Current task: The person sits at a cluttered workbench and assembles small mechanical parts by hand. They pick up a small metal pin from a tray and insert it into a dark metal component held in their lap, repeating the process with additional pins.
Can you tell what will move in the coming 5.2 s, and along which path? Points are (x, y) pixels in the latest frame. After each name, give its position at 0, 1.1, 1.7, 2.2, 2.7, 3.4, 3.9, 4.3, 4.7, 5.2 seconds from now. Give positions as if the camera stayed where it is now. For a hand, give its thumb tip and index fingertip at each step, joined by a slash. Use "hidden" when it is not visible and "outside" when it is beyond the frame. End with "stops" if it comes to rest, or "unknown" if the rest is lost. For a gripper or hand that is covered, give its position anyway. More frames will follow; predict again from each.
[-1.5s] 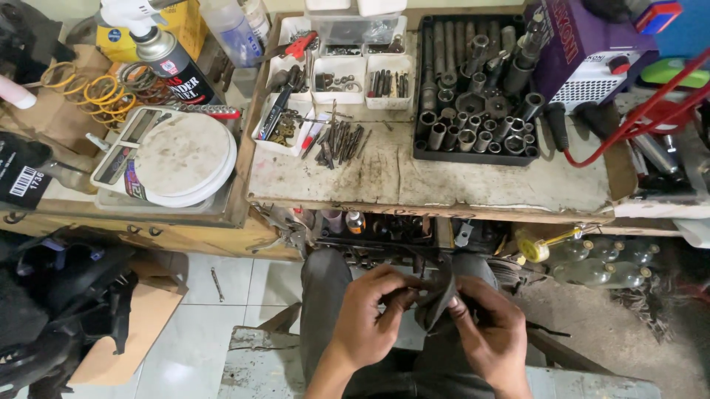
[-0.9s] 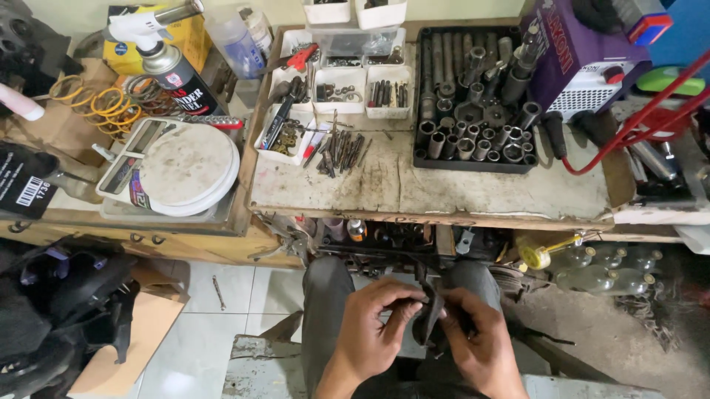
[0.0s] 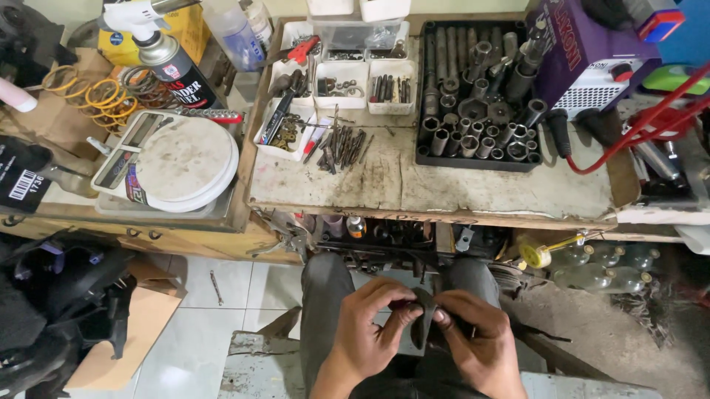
dark dirty rag: (425, 317) (429, 311) (418, 310) (423, 306) (433, 309) (448, 295) (428, 302) (411, 318) (416, 315) (452, 298)
thin metal drill bit: hidden (417, 305) hidden hidden hidden hidden hidden hidden hidden (397, 300)
left hand: (418, 308)/(415, 298) (410, 309)/(412, 300) (402, 293)/(396, 305) (416, 302)/(411, 297) (408, 307)/(410, 301) (393, 305)/(398, 298) (389, 302)/(395, 298) (390, 301)/(393, 296) (391, 292)/(388, 297) (390, 285)/(382, 309)
right hand: (437, 319)/(433, 305) (441, 310)/(437, 305) (429, 318)/(429, 303) (435, 320)/(429, 313) (445, 306)/(438, 301) (475, 295)/(475, 285) (443, 301)/(463, 277) (428, 323)/(422, 304) (437, 315)/(429, 303) (463, 297)/(456, 286)

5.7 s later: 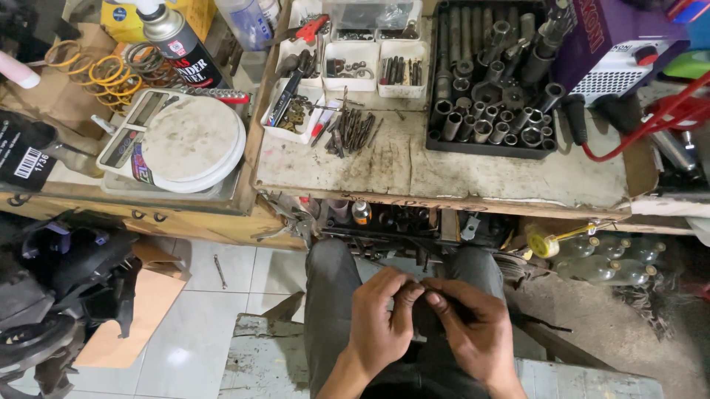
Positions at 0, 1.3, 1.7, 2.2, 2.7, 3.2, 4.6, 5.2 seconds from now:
dark dirty rag: (426, 315) (439, 294) (441, 309) stops
left hand: (418, 287)/(418, 289) (414, 286)/(415, 278) (425, 298)/(428, 287) (439, 307)/(439, 298) (424, 294)/(430, 278) (426, 298)/(430, 285) stops
right hand: (433, 301)/(429, 285) (450, 300)/(448, 288) (454, 295)/(452, 280) (457, 297)/(455, 282) (453, 298)/(457, 279) (448, 294)/(451, 288) (446, 302)/(471, 288) (447, 297)/(470, 283)

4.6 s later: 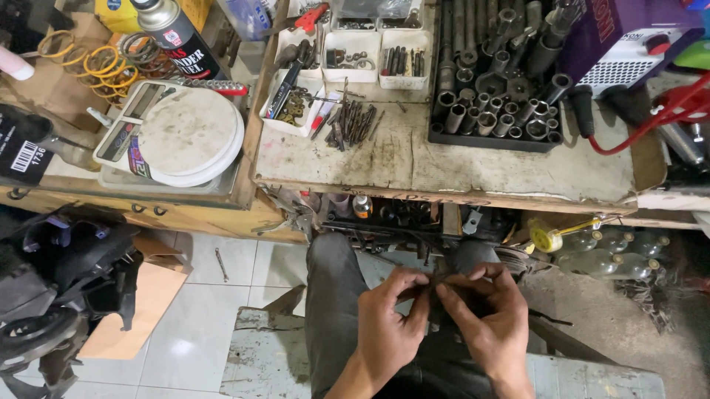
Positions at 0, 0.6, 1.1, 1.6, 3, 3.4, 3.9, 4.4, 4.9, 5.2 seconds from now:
dark dirty rag: (442, 301) (443, 306) (442, 305) (435, 304) (439, 304) (441, 304) (450, 297) (426, 306) (431, 309) (437, 294)
thin metal drill bit: hidden hidden hidden hidden hidden hidden (421, 290) (415, 294) (410, 298) (407, 301)
left hand: (427, 296)/(427, 281) (429, 300)/(428, 284) (418, 303)/(417, 290) (411, 303)/(408, 290) (419, 307)/(415, 294) (418, 304)/(416, 293) (413, 295)/(413, 283) (410, 300)/(413, 285) (408, 290)/(411, 279) (403, 296)/(405, 281)
right hand: (447, 298)/(473, 283) (448, 293)/(472, 278) (450, 288)/(455, 281) (441, 290)/(447, 285) (444, 293)/(451, 288) (446, 287)/(452, 282) (466, 276)/(469, 268) (432, 314)/(426, 286) (448, 308)/(440, 290) (451, 301)/(450, 284)

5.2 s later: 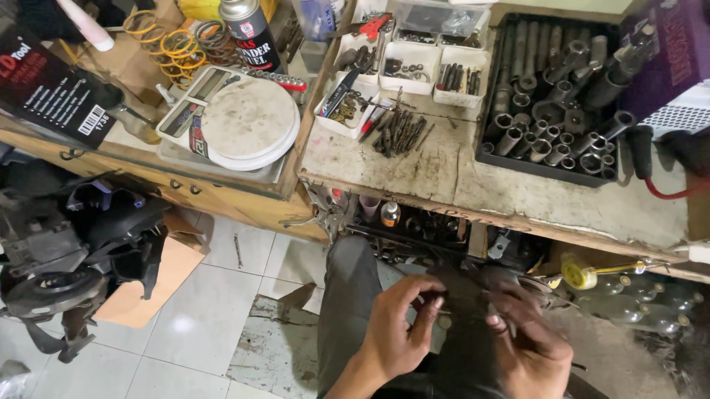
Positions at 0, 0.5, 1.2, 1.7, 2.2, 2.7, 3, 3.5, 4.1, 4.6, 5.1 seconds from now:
dark dirty rag: (468, 310) (457, 330) (473, 317) (464, 314) (496, 296) (494, 305) (492, 306) (455, 289) (460, 289) (464, 290) (466, 278)
thin metal drill bit: (442, 311) hidden hidden (462, 289) (434, 264) hidden hidden hidden hidden hidden hidden
left hand: (438, 306)/(442, 292) (451, 317)/(454, 300) (469, 313)/(473, 298) (462, 295)/(465, 291) (429, 271)/(431, 262) (437, 280)/(433, 277) (460, 293)/(469, 284) (449, 290)/(457, 280) (448, 287)/(466, 268) (449, 274)/(459, 268) (448, 274)/(452, 263)
right hand: (482, 320)/(483, 302) (464, 321)/(470, 306) (485, 329)/(484, 306) (479, 311)/(475, 290) (514, 302)/(524, 283) (534, 321)/(540, 303) (522, 315)/(524, 293) (479, 315)/(477, 285) (478, 303)/(473, 283) (490, 297)/(489, 280) (478, 296)/(484, 274)

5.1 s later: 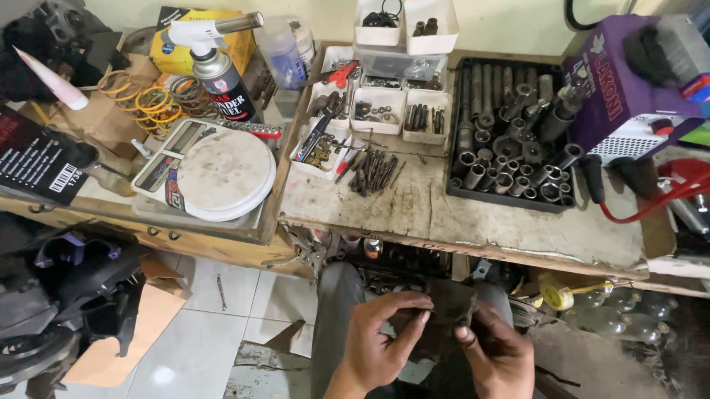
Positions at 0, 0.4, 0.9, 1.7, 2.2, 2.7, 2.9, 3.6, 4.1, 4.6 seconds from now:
thin metal drill bit: hidden (440, 315) (422, 301) hidden hidden hidden hidden (432, 298) (420, 297) (432, 306)
left hand: (424, 320)/(427, 309) (435, 323)/(434, 307) (424, 306)/(417, 282) (441, 317)/(442, 297) (427, 308)/(427, 286) (433, 315)/(436, 292) (434, 315)/(433, 301) (419, 304)/(421, 296) (411, 301)/(408, 298) (425, 313)/(428, 306)
right hand: (459, 335)/(462, 311) (460, 324)/(459, 307) (453, 338)/(452, 324) (463, 327)/(463, 311) (472, 327)/(478, 305) (454, 330)/(452, 312) (456, 331)/(459, 316) (472, 324)/(485, 305) (464, 329)/(465, 304) (447, 333)/(445, 317)

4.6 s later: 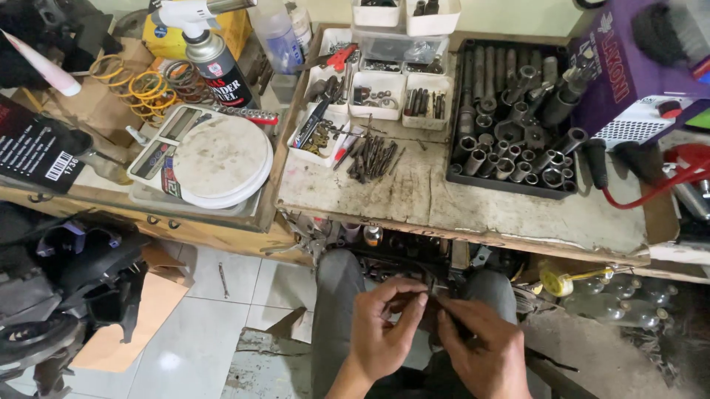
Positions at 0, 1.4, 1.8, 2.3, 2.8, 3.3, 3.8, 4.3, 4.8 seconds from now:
dark dirty rag: (439, 317) (457, 322) (446, 332) (454, 334) (461, 310) (453, 330) (457, 305) (490, 340) (492, 345)
thin metal drill bit: (430, 296) hidden (444, 302) (444, 299) (429, 285) (438, 294) hidden hidden hidden
left hand: (424, 303)/(426, 295) (441, 311)/(441, 305) (439, 313)/(446, 308) (448, 310)/(456, 306) (432, 291)/(440, 287) (445, 302)/(450, 305) (445, 278)/(447, 279) (431, 91)/(423, 88) (432, 98)/(426, 87)
right hand: (446, 323)/(444, 306) (450, 325)/(444, 314) (449, 323)/(442, 314) (466, 321)/(462, 312) (478, 320)/(479, 306) (469, 313)/(465, 299) (480, 318)/(478, 302) (508, 339)/(510, 326) (520, 341)/(522, 333)

